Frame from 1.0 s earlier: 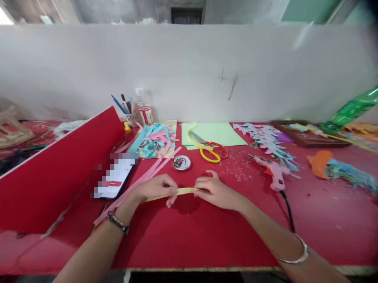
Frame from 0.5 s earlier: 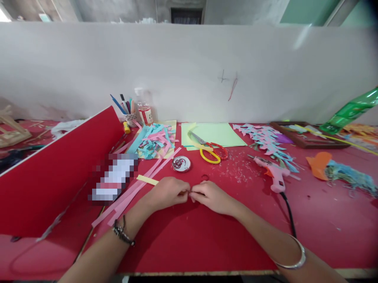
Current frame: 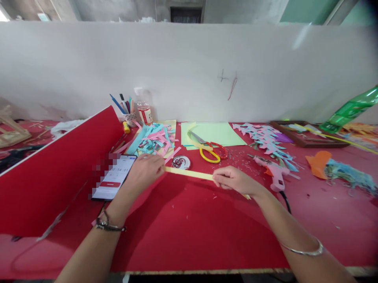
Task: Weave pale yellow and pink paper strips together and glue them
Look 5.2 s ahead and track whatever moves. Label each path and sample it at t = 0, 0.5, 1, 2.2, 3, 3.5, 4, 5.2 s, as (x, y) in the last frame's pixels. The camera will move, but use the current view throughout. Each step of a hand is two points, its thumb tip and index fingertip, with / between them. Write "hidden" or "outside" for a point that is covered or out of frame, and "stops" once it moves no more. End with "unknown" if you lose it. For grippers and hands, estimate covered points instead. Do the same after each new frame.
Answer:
pale yellow paper strip: (194, 175) (201, 169) (196, 189) (196, 179) (193, 179) (186, 176) (189, 192) (189, 183)
left hand: (160, 166)/(162, 170) (156, 157)/(148, 142) (193, 186)/(189, 190) (168, 163)/(170, 155) (177, 179)/(172, 190) (162, 175)/(157, 186) (184, 192)/(181, 203) (178, 170)/(176, 177)
right hand: (212, 178)/(219, 188) (212, 174)/(218, 184) (199, 189)/(199, 197) (209, 179)/(210, 184) (214, 180)/(216, 184) (221, 170)/(223, 175) (193, 194)/(188, 189) (192, 196)/(197, 189)

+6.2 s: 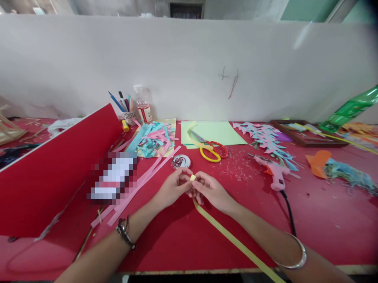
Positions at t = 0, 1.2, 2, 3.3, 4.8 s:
pale yellow paper strip: (221, 229) (212, 230) (198, 233) (202, 228) (199, 225)
left hand: (198, 182)/(192, 177) (200, 183)/(195, 185) (194, 180)/(189, 190) (194, 179)/(192, 181) (194, 179)/(194, 188)
right hand: (191, 181)/(194, 185) (196, 183)/(200, 187) (193, 182)/(200, 191) (193, 180)/(198, 189) (193, 181)/(194, 190)

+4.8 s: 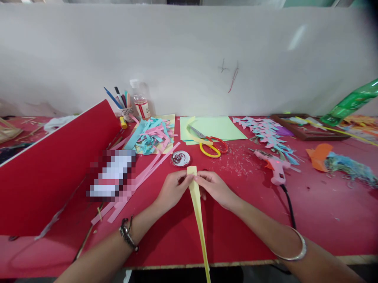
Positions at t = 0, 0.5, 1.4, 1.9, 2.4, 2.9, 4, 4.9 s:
pale yellow paper strip: (199, 220) (198, 218) (196, 214) (193, 208) (186, 205) (189, 203) (190, 194) (190, 172)
left hand: (194, 175)/(194, 184) (199, 177)/(204, 192) (189, 171)/(187, 185) (193, 173)/(194, 189) (195, 175)/(198, 192) (196, 175)/(202, 192) (194, 174)/(199, 192) (197, 175)/(201, 189)

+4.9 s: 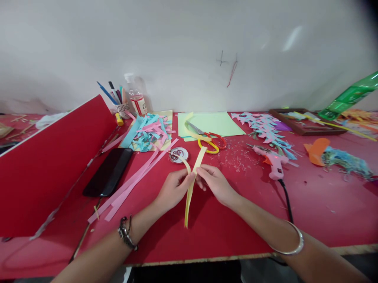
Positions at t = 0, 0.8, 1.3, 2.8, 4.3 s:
pale yellow paper strip: (188, 169) (187, 162) (185, 161) (184, 154) (179, 146)
pale yellow paper strip: (198, 161) (201, 159) (199, 155) (204, 151) (206, 155)
left hand: (195, 172)/(199, 186) (191, 171)/(194, 189) (193, 172)/(198, 187) (192, 171)/(191, 187) (179, 162)/(181, 170)
right hand: (195, 168)/(198, 180) (191, 172)/(193, 183) (191, 171)/(193, 180) (195, 167)/(197, 177) (209, 155)/(208, 156)

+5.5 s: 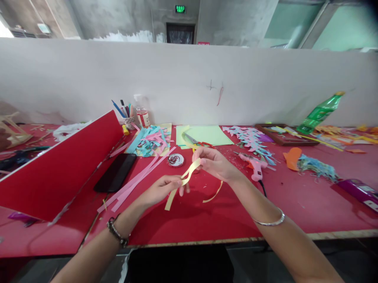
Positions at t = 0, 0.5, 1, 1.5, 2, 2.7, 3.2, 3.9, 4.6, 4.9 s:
pale yellow paper strip: (189, 173) (194, 182) (187, 185) (191, 188) (186, 185) (190, 183) (188, 181) (188, 180) (187, 175) (183, 177)
left hand: (183, 179)/(180, 196) (181, 187)/(178, 198) (184, 188)/(182, 183) (188, 186)/(185, 194) (186, 182)/(185, 187) (186, 180)/(187, 185) (183, 178)/(184, 183) (179, 176)/(178, 179) (165, 177)/(165, 180) (162, 179)/(162, 184)
right hand: (198, 161)/(197, 162) (199, 183)/(194, 172) (191, 189)/(198, 196) (189, 194)/(200, 193) (192, 187)/(192, 191) (191, 188)/(192, 188) (192, 185)/(192, 188) (199, 186)/(197, 188) (212, 170)/(215, 182) (208, 173)/(217, 185)

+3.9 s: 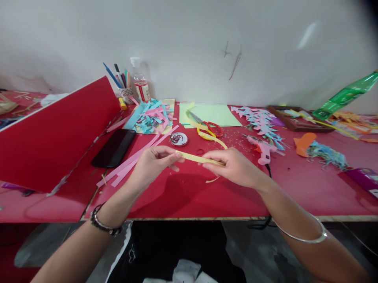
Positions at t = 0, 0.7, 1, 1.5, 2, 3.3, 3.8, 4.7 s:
pale yellow paper strip: (196, 158) (194, 153) (189, 155) (175, 158) (159, 161) stops
pale yellow paper strip: (224, 145) (224, 145) (224, 145) (228, 152) (220, 152) (195, 175) (200, 168) (196, 175)
left hand: (182, 154)/(181, 158) (167, 155)/(167, 158) (163, 157)/(163, 162) unknown
right hand: (204, 166)/(202, 168) (220, 150)/(221, 162) (215, 152)/(223, 166) (233, 151)/(221, 148) (225, 155)/(227, 159) (206, 169)/(203, 171) (213, 162)/(209, 162) (194, 178)/(193, 177)

